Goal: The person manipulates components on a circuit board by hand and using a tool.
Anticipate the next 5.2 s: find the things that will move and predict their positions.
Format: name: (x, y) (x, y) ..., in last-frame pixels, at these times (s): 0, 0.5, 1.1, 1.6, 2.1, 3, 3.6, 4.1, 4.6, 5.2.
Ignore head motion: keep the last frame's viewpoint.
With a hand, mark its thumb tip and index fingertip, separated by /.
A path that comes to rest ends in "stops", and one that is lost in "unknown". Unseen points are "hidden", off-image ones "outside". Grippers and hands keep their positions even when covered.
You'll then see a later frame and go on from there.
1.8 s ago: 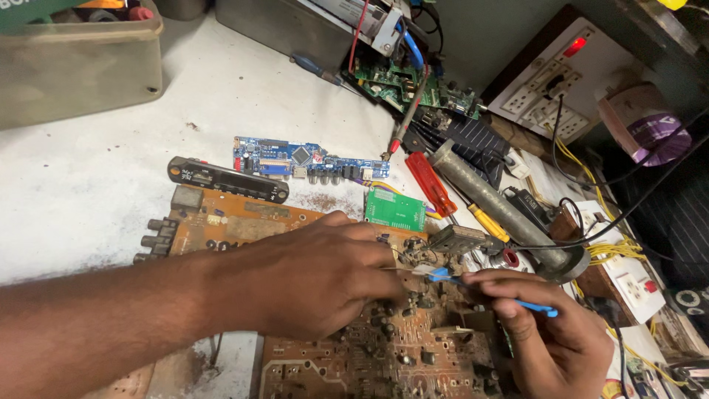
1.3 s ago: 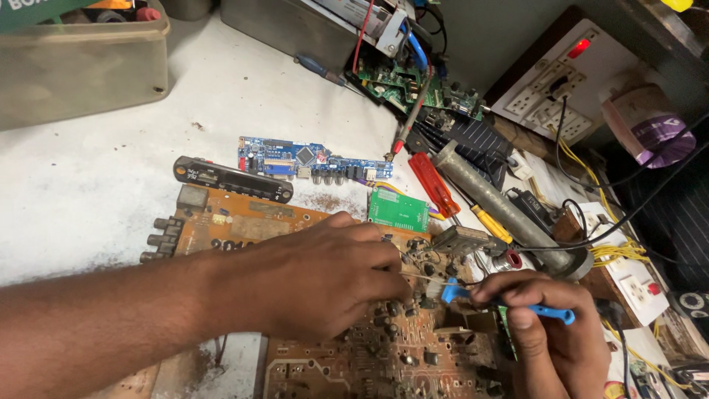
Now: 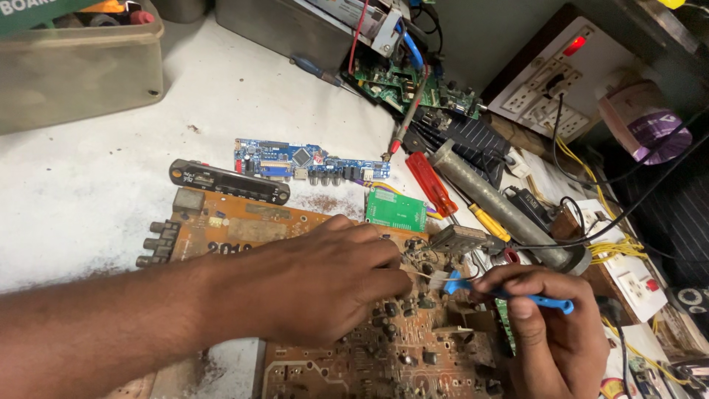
small blue-handled brush: (501, 294) (503, 294) (504, 296) (506, 298) (505, 297) (434, 266) (443, 266) (446, 287) (454, 296) (437, 282)
left hand: (359, 301)/(411, 288) (370, 302)/(394, 290) (368, 302)/(393, 292) (366, 292)/(402, 294) (359, 290)/(398, 298) (351, 282)/(393, 265) (349, 280)/(411, 240) (354, 289)/(414, 244) (359, 292)/(410, 252) (353, 280)/(411, 247)
right hand: (518, 295)/(520, 286) (521, 297)/(522, 287) (520, 298)/(522, 288) (524, 298)/(526, 290) (522, 296)/(523, 289) (447, 266)/(442, 253) (450, 267)/(448, 253) (455, 284)/(444, 278) (460, 289)/(447, 285) (448, 293)/(432, 284)

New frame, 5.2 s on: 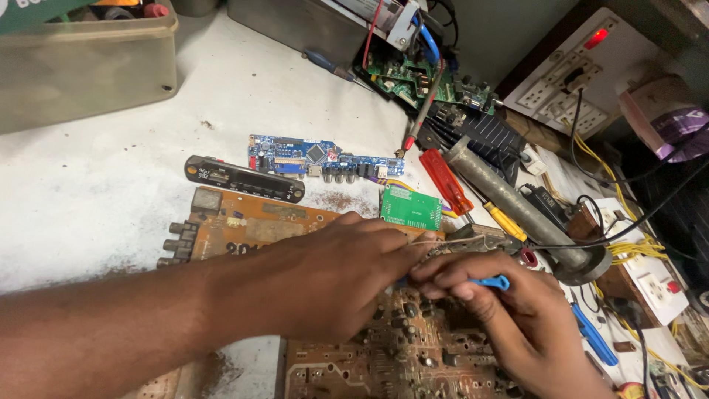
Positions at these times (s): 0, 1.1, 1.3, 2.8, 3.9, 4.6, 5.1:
small blue-handled brush: (454, 283) (446, 287) (438, 273) (458, 336) (461, 317) (467, 328) (457, 322)
left hand: (369, 280)/(427, 246) (374, 256)/(419, 218) (376, 257)/(418, 217) (368, 314)/(385, 308) (367, 314)/(391, 319) (371, 311)/(403, 320) (366, 315)/(390, 317)
right hand: (467, 293)/(449, 284) (456, 284)/(444, 272) (447, 280)/(438, 261) (461, 352)/(452, 339) (466, 335)/(433, 332) (453, 339)/(421, 333) (448, 331)/(421, 335)

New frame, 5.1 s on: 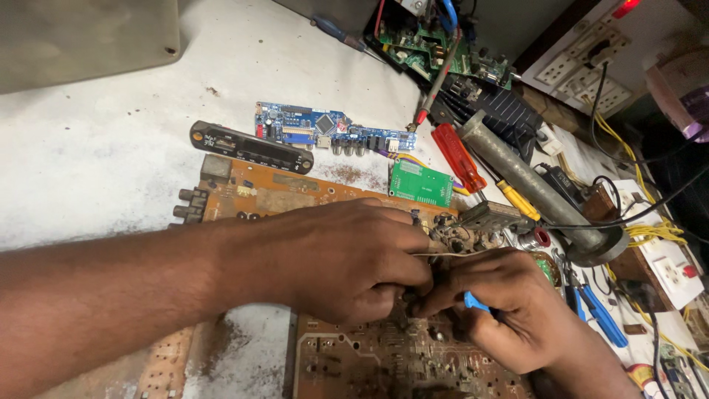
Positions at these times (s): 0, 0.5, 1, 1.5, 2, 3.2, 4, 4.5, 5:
small blue-handled brush: (475, 303) (522, 288) (547, 292) (479, 280) (478, 267) (490, 316) outside (627, 341) (555, 292)
large brown circuit board: (360, 294) (353, 289) (352, 292) (355, 292) (360, 294) (355, 297) (353, 345) outside (417, 395)
left hand: (381, 293)/(405, 296) (389, 287)/(401, 291) (383, 251)/(418, 258) (401, 254)/(416, 262) (388, 253)/(415, 263) (386, 253)/(427, 257) (355, 345)/(356, 360) (450, 263)/(470, 242) (433, 332)/(467, 351)
right hand: (466, 311)/(436, 315) (519, 276)/(463, 275) (521, 308)/(511, 293) (457, 289)/(452, 280) (471, 282)/(461, 273) (468, 324)/(462, 329) outside/(682, 289) (596, 350)/(581, 348) (541, 308)/(523, 288)

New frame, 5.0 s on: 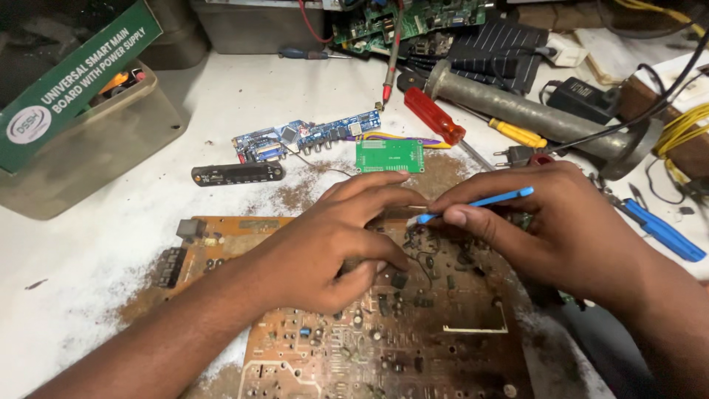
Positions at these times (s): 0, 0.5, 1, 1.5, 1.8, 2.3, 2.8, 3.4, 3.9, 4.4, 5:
small blue-handled brush: (474, 205) (463, 205) (464, 202) (438, 232) (438, 229) (426, 239) (482, 206) (534, 205) (545, 207) (465, 256) (474, 235)
large brown circuit board: (349, 318) (350, 311) (351, 313) (349, 315) (351, 316) (355, 320) (350, 316) (308, 300) (304, 286) (298, 279) (300, 278)
left hand: (357, 267)/(399, 278) (387, 287)/(395, 280) (385, 283)/(390, 279) (384, 292)/(375, 279) (388, 304)/(376, 291) (367, 251)/(346, 262) (384, 280)/(385, 271) (378, 258)/(423, 233) (366, 254)/(375, 257) (354, 242)/(398, 236) (354, 248)/(395, 243)
right hand: (457, 223)/(449, 210) (448, 224)/(443, 214) (447, 216)/(444, 213) (419, 246)/(412, 247) (424, 244)/(418, 248) (416, 265)/(437, 272) (459, 227)/(452, 222) (527, 219)/(524, 219) (529, 216)/(519, 222) (449, 264)/(460, 275) (460, 245)/(462, 255)

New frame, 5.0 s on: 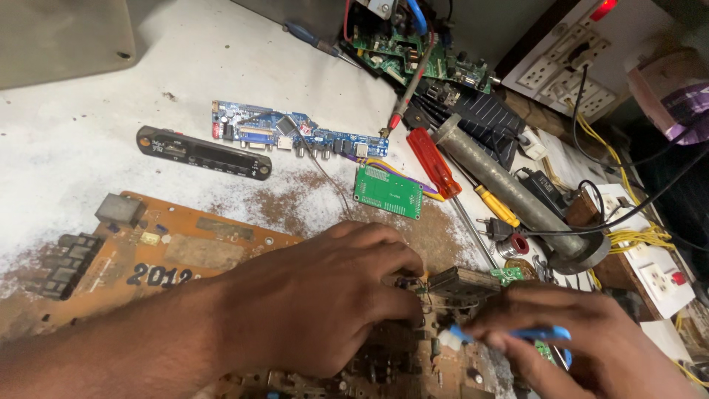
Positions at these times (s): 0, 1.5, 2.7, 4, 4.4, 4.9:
small blue-handled brush: (505, 335) (480, 350) (459, 338) (604, 270) (599, 270) (604, 270)
large brown circuit board: (277, 341) (289, 344) (274, 310) (267, 340) (265, 336) (267, 328)
left hand: (356, 313)/(409, 320) (352, 338)/(411, 326) (343, 272)/(379, 265) outside outside outside
right hand: (494, 346)/(480, 351) (461, 380)/(458, 385) (506, 355)/(498, 336) (609, 271)/(593, 260) (594, 267)/(585, 254) (600, 272)/(584, 257)

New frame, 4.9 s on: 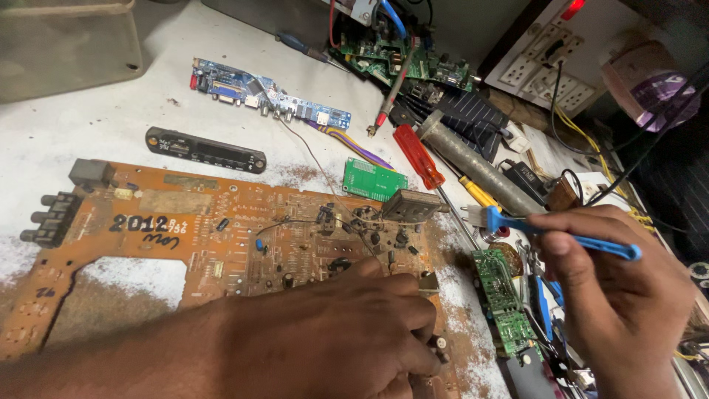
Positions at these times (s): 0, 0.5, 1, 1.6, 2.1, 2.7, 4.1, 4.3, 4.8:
small blue-handled brush: (556, 234) (488, 359) (472, 336) (468, 329) (458, 335) (468, 344) (494, 332) (499, 345) (493, 357)
large brown circuit board: (259, 290) (249, 301) (254, 301) (250, 304) (250, 304) (248, 305) (249, 299) (255, 300) (256, 299)
left hand: outside/(408, 384) (392, 291)/(429, 289) (396, 295)/(427, 281) (386, 288)/(426, 281) (392, 291)/(427, 283) (386, 296)/(429, 286) (374, 296)/(425, 286) (380, 297)/(424, 290) (382, 291)/(425, 288)
right hand: (551, 234)/(540, 224) (456, 363)/(464, 359) (453, 336)/(456, 337) (444, 339)/(450, 334) (445, 330)/(446, 329) (447, 342)/(445, 344) (496, 333)/(493, 327) (501, 359)/(497, 352) (499, 374)/(479, 371)

